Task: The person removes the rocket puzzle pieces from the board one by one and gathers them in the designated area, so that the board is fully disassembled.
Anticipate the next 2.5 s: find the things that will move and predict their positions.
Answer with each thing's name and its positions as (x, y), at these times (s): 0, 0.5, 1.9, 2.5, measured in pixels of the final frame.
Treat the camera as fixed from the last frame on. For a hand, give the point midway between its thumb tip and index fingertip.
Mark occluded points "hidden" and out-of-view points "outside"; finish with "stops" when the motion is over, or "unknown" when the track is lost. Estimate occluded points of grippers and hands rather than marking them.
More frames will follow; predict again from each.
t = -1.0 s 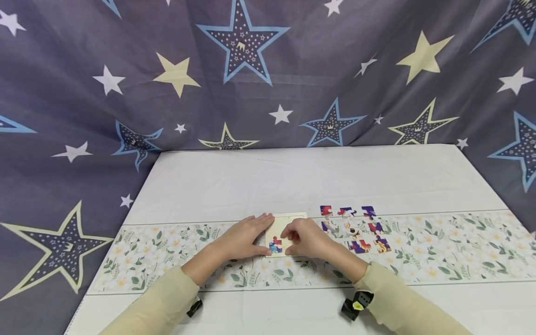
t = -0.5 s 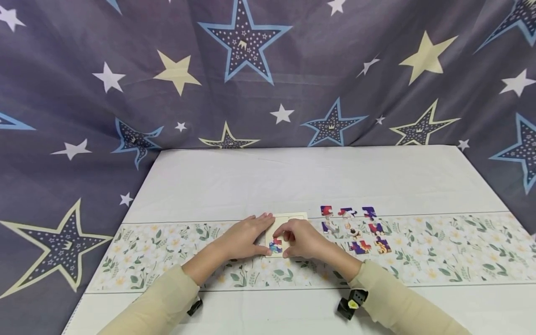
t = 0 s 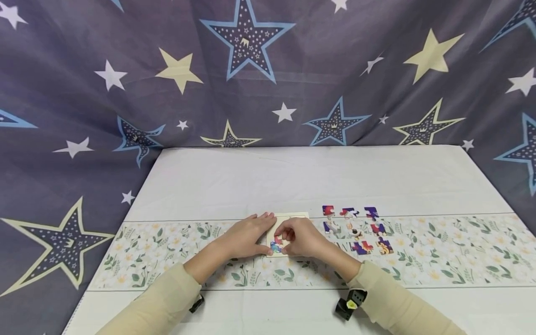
red and blue puzzle piece: (276, 245) (276, 245) (282, 244) (314, 242)
right hand: (275, 244) (273, 242) (275, 239) (308, 234)

